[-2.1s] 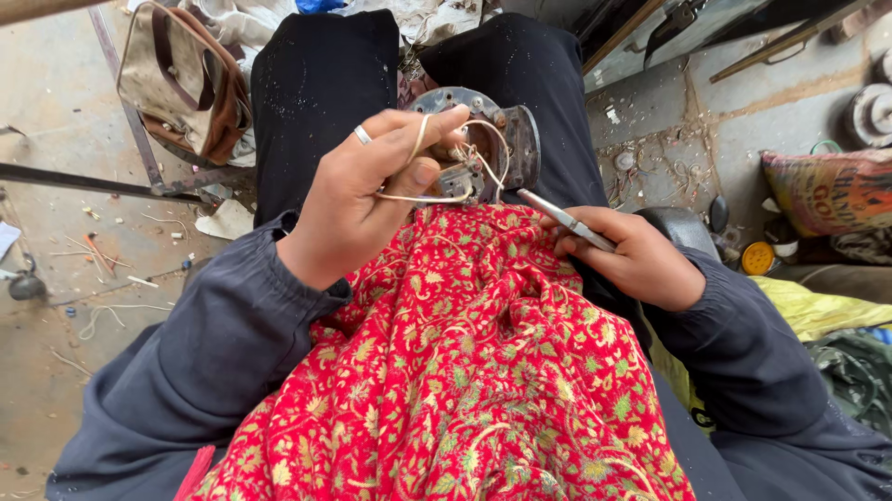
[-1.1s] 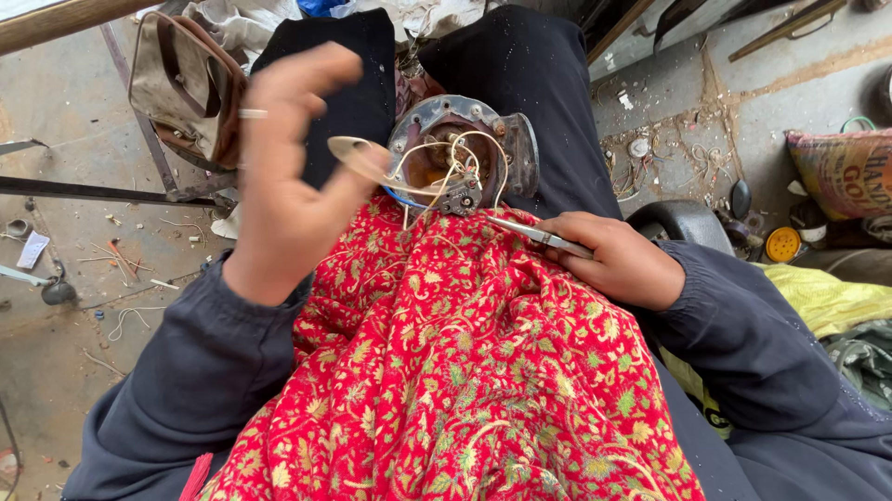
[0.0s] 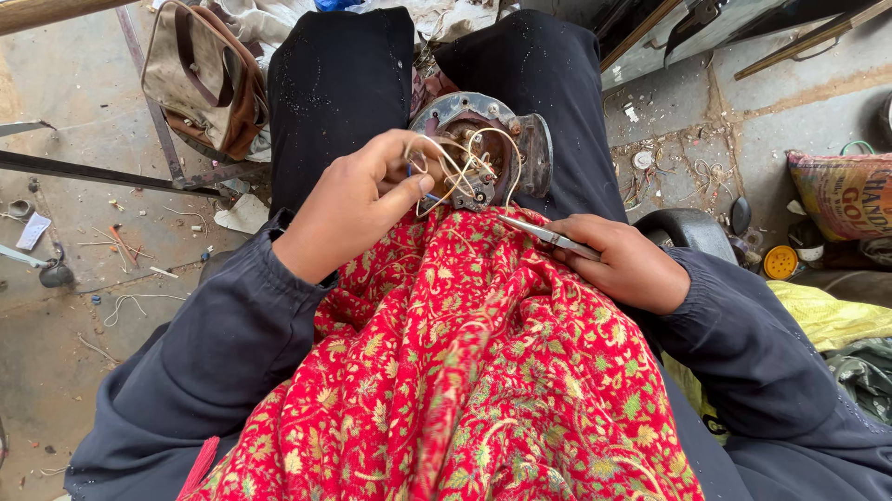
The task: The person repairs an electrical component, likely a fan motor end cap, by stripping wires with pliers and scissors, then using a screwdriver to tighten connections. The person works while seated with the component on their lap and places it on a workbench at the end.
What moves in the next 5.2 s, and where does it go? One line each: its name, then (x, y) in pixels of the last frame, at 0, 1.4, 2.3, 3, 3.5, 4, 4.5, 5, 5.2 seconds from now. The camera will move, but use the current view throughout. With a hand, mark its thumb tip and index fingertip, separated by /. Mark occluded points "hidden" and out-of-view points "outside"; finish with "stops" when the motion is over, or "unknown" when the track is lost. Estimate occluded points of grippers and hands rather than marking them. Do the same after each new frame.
round metal motor housing: (474, 150) (473, 147) (487, 153) (516, 146) (505, 151) (484, 118) (498, 126) (505, 120) (522, 136)
bundle of cream wires: (457, 164) (473, 149) (474, 138) (514, 109) (501, 133) (460, 103) (469, 115) (469, 98) (476, 111)
left hand: (429, 182)/(431, 153) (448, 194)/(440, 124) (451, 170)/(480, 124) (502, 172)/(512, 152) (529, 130)/(523, 103) (490, 68)/(483, 61) (474, 92)/(468, 82) (500, 98)/(504, 58) (537, 130)/(550, 101)

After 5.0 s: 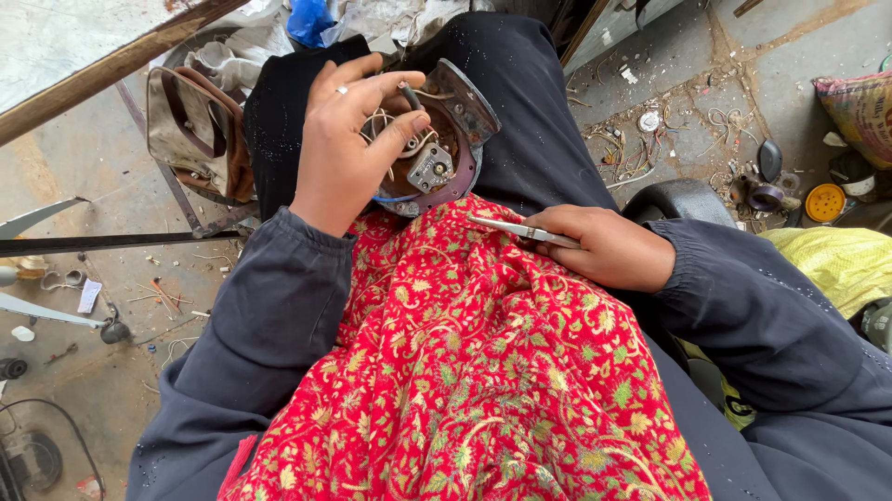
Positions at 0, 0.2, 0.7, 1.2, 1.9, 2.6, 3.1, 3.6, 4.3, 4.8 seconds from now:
round metal motor housing: (429, 143) (452, 155) (443, 158) (447, 155) (409, 145) (425, 147) (401, 132) (424, 132) (455, 133) (475, 128)
metal long-nose pliers: (527, 231) (525, 230) (528, 229) (525, 231) (529, 232) (531, 228) (536, 208) (517, 199) (513, 200) (521, 193)
bundle of cream wires: (399, 125) (409, 136) (433, 162) (432, 129) (373, 130) (412, 107) (376, 115) (411, 114) (451, 142) (478, 143)
left hand: (429, 118)/(423, 80) (473, 141)/(478, 111) (455, 137)/(451, 124) (448, 134)/(447, 153) (368, 91)/(397, 117) (417, 134)/(412, 121) (371, 151)/(361, 119) (401, 159)/(392, 94) (471, 142)/(457, 113) (486, 146)/(471, 106)
right hand: (549, 253)/(525, 232) (545, 251)/(522, 229) (544, 250)/(524, 230) (547, 251)/(522, 230) (546, 252)/(526, 234) (546, 248)/(523, 226) (539, 241)/(520, 224) (525, 238)/(493, 215) (521, 225)/(493, 217) (523, 213)/(496, 217)

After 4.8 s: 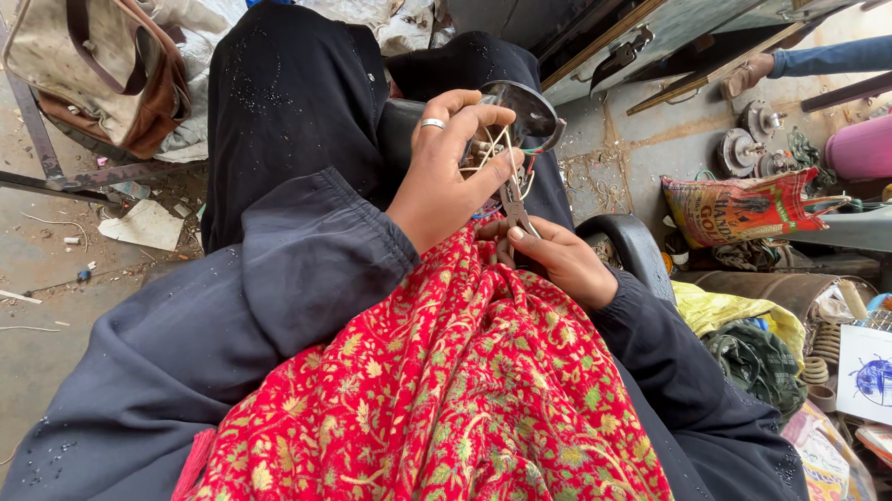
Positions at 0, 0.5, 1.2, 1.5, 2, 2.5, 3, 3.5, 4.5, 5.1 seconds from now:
round metal motor housing: (505, 142) (492, 145) (513, 134) (515, 147) (514, 156) (518, 153) (511, 149) (510, 164) (511, 178) (479, 187)
metal long-nose pliers: (516, 213) (512, 225) (541, 193) (544, 180) (529, 187) (512, 189) (507, 179) (521, 201) (504, 213) (496, 229)
bundle of cream wires: (505, 156) (493, 159) (513, 153) (521, 157) (522, 149) (520, 167) (515, 160) (509, 155) (501, 173) (487, 169)
left hand: (513, 160)/(505, 121) (494, 164)/(487, 119) (491, 163)/(510, 130) (514, 140)/(524, 127) (534, 141)/(538, 128) (528, 153)/(530, 145) (527, 149)/(528, 140) (508, 146)/(528, 102) (508, 142)/(525, 130) (497, 136)/(495, 128)
right hand: (515, 231)/(485, 231) (518, 256)/(505, 240) (548, 226)/(544, 193) (565, 209)/(569, 160) (548, 217)/(560, 164) (519, 225)/(537, 167) (511, 211)/(516, 173) (515, 234)/(508, 220) (507, 239)/(506, 252) (494, 260)/(490, 255)

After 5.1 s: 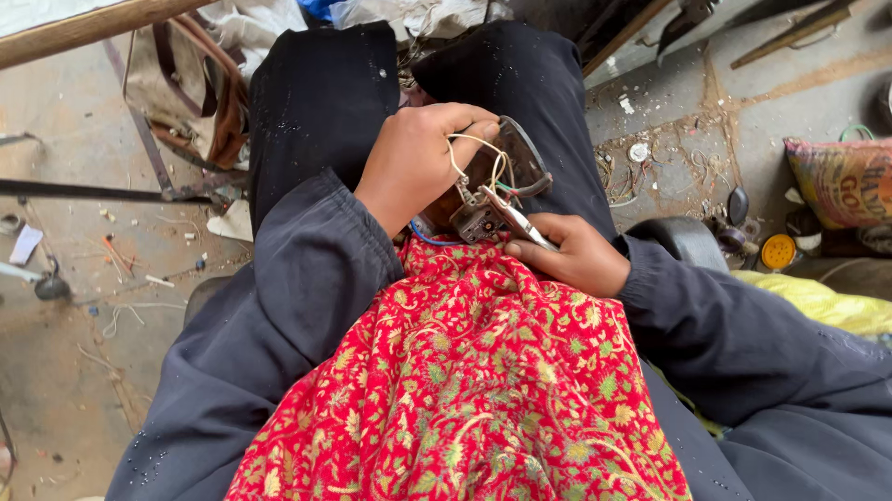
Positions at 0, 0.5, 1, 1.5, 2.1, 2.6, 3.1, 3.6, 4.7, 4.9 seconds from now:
round metal motor housing: (478, 184) (472, 188) (467, 180) (469, 172) (450, 149) (457, 166) (458, 156) (429, 154) (458, 147) (453, 143)
metal long-nose pliers: (519, 220) (516, 235) (512, 227) (511, 212) (490, 192) (501, 216) (512, 208) (518, 196) (530, 210) (527, 216)
bundle of cream wires: (485, 164) (475, 174) (474, 169) (467, 153) (458, 132) (464, 158) (464, 150) (439, 136) (450, 148) (437, 145)
left hand: (491, 129)/(492, 118) (483, 127)/(483, 120) (482, 122)/(479, 116) (470, 114)/(473, 107) (459, 86)/(448, 82) (472, 108)/(450, 105) (471, 96)/(449, 95) (424, 107)/(405, 42) (441, 173)/(435, 155) (431, 177)/(419, 162)
right hand: (515, 253)/(514, 247) (514, 268)/(509, 256) (518, 267)/(510, 256) (509, 259)/(503, 241) (490, 226)/(475, 230) (516, 254)/(492, 236) (516, 245)/(514, 227) (532, 247)/(498, 213) (543, 258)/(512, 220) (537, 261)/(513, 227)

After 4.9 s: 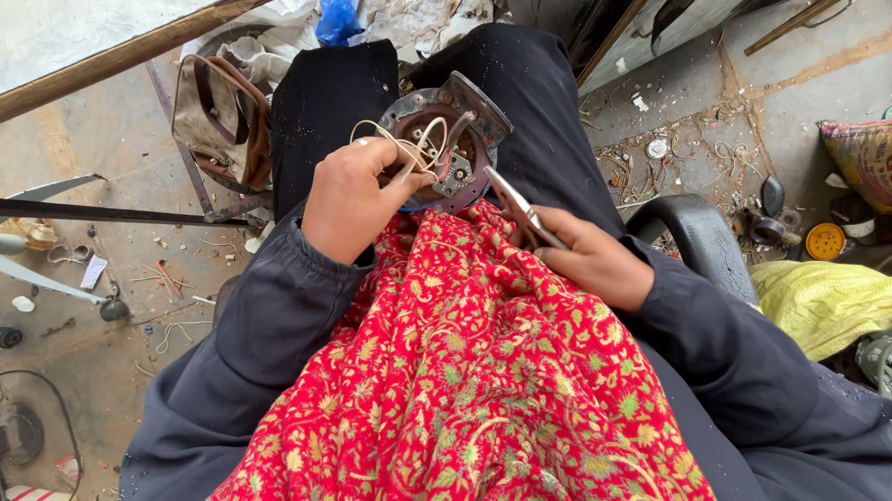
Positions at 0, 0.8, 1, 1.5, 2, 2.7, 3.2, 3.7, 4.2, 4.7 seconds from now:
round metal motor housing: (443, 145) (442, 140) (442, 141) (433, 149) (426, 148) (441, 143) (446, 146) (467, 133) (452, 143) (460, 170)
metal long-nose pliers: (523, 212) (471, 203) (469, 196) (466, 190) (459, 202) (508, 198) (517, 197) (520, 196) (508, 212) (514, 265)
bundle of cream wires: (428, 147) (422, 151) (433, 133) (426, 141) (443, 153) (454, 162) (445, 168) (466, 157) (451, 202) (448, 249)
left hand: (424, 177)/(413, 164) (427, 157)/(408, 142) (412, 158)/(398, 138) (418, 165)/(405, 143) (434, 191)/(421, 171) (440, 171)/(434, 151) (435, 177)/(425, 171) (475, 137)/(469, 126) (462, 179)/(469, 164) (458, 237)/(467, 216)
right hand: (536, 254)/(510, 223) (487, 226)/(469, 210) (487, 222)/(470, 206) (486, 217)/(468, 201) (462, 212)/(448, 226) (512, 238)/(499, 220) (522, 230)/(498, 217) (532, 230)/(503, 221) (528, 241)/(504, 248) (532, 292)/(503, 301)

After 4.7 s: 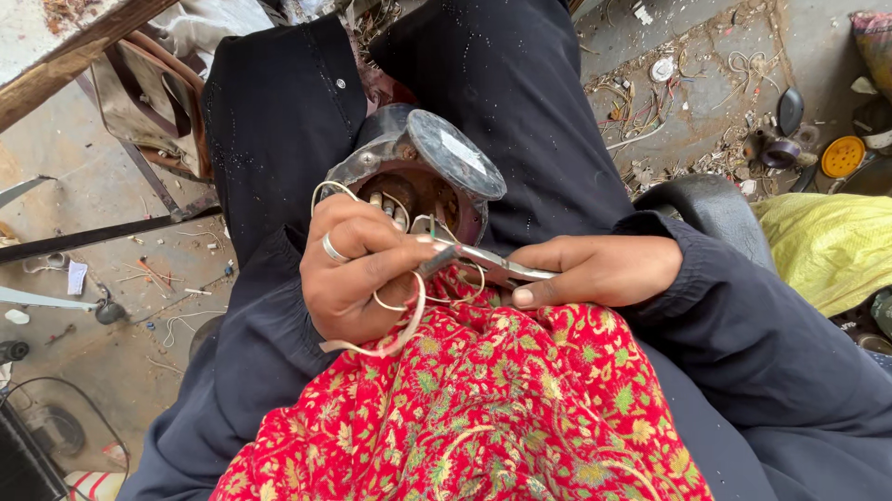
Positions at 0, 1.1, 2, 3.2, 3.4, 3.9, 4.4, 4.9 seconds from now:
round metal motor housing: (418, 188) (411, 203) (419, 213) (413, 186) (410, 185) (401, 200) (424, 175) (394, 147)
metal long-nose pliers: (499, 266) (488, 237) (544, 215) (514, 225) (509, 222) (497, 206) (501, 198) (546, 153)
bundle of cream wires: (415, 285) (455, 285) (442, 287) (468, 234) (477, 229) (465, 213) (475, 220) (512, 165)
left hand: (427, 265)/(432, 247) (438, 265)/(452, 214) (433, 262)/(418, 202) (428, 246)/(437, 232) (433, 269)/(451, 250) (384, 220)/(358, 168) (402, 139)/(412, 114) (341, 96)/(353, 77)
right hand: (520, 299)/(491, 303) (503, 265)/(496, 243) (559, 258)/(533, 244) (522, 254)/(491, 245) (507, 248)/(479, 238) (503, 245)/(496, 227) (530, 211)/(534, 200) (528, 188)/(529, 181)

